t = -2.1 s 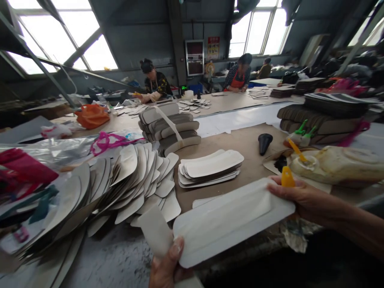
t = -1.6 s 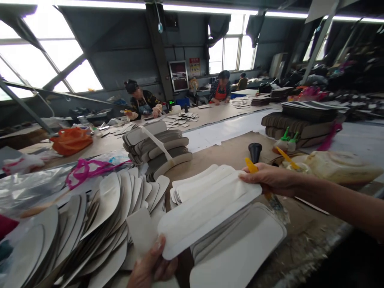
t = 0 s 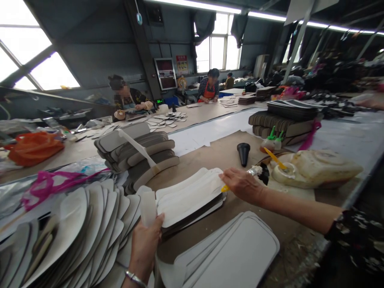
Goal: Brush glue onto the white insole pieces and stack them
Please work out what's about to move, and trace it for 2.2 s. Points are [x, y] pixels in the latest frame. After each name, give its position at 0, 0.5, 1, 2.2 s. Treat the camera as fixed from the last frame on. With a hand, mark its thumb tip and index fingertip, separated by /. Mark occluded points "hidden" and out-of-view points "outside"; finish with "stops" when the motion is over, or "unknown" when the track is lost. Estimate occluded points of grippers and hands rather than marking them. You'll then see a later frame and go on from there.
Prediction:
yellow-handled glue brush: [237, 181] [238, 189] [238, 189] hidden
bunch of thin white strips: [150, 224] [149, 221] [150, 222] [120, 271]
white insole piece: [191, 198] [190, 199] [188, 199] [185, 222]
left hand: [165, 212]/[159, 222] [164, 214]/[159, 226] [165, 214]/[160, 225] [146, 239]/[142, 244]
right hand: [225, 179]/[220, 178] [232, 191]/[221, 189] [227, 188]/[216, 186] unknown

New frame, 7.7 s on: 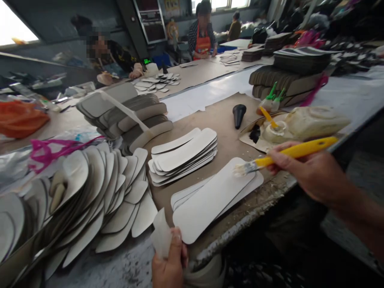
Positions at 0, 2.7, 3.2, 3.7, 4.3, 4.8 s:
yellow-handled glue brush: [287, 154] [233, 240] [268, 188] [249, 232] outside [200, 266]
bunch of thin white strips: [163, 242] hidden [168, 244] [149, 276] outside [161, 268]
right hand: [271, 151]/[271, 154] [229, 230]/[216, 228] [252, 188]/[247, 185] [235, 227]/[224, 223] outside [182, 285]/[193, 286]

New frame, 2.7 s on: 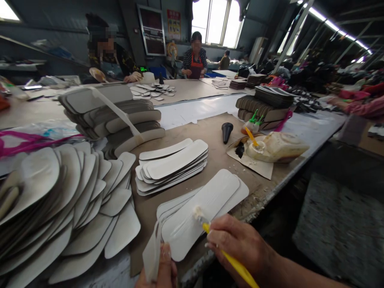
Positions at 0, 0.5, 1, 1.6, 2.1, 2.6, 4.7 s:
yellow-handled glue brush: [225, 250] [255, 197] [246, 235] outside [190, 283] [178, 234] [211, 213]
bunch of thin white strips: hidden [152, 262] outside outside outside outside [144, 281]
thin white strip: hidden hidden hidden hidden hidden [146, 247] [232, 225]
right hand: [221, 240]/[209, 238] [242, 197]/[237, 195] [232, 233]/[222, 229] outside outside [150, 247]/[164, 255] [202, 231]/[209, 232]

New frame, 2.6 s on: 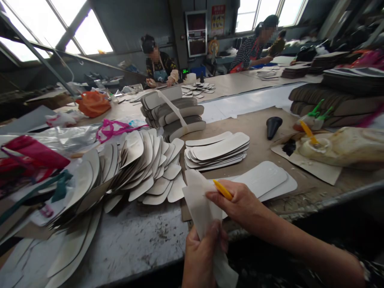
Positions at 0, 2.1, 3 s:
yellow-handled glue brush: [225, 192] [253, 188] [234, 187]
bunch of thin white strips: [204, 224] [197, 219] [194, 210]
thin white strip: [201, 196] [275, 199] [245, 192]
left hand: [217, 219]/[221, 230] [213, 214]/[208, 216] [211, 205]/[206, 210]
right hand: [206, 193]/[214, 203] [244, 198]/[250, 201] [226, 193]/[233, 197]

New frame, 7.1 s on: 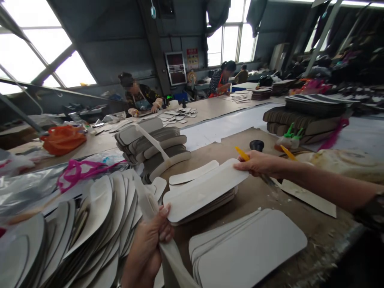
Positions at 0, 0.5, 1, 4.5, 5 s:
yellow-handled glue brush: [252, 164] [236, 160] hidden outside outside
bunch of thin white strips: [161, 236] [164, 211] [175, 283] hidden outside
left hand: [172, 206]/[163, 218] [179, 196]/[173, 196] [195, 283]/outside unknown
right hand: [232, 167]/[244, 168] [229, 163]/[233, 166] unknown

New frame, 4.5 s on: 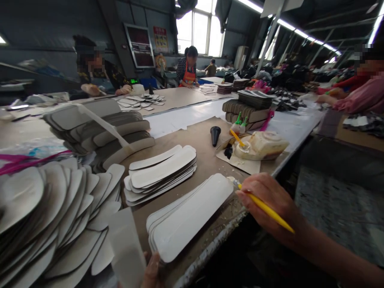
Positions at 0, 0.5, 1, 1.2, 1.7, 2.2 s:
yellow-handled glue brush: [261, 205] [201, 222] [243, 174] [212, 187] [175, 215] [173, 217]
bunch of thin white strips: hidden [173, 271] outside outside [140, 259] [181, 282]
thin white strip: hidden [171, 239] [217, 182] [212, 210] [210, 222] [197, 224]
right hand: [245, 195]/[242, 199] [175, 233]/[185, 238] [215, 168]/[216, 172] [201, 204]/[212, 206] [179, 230]/[184, 222] [178, 230]/[181, 222]

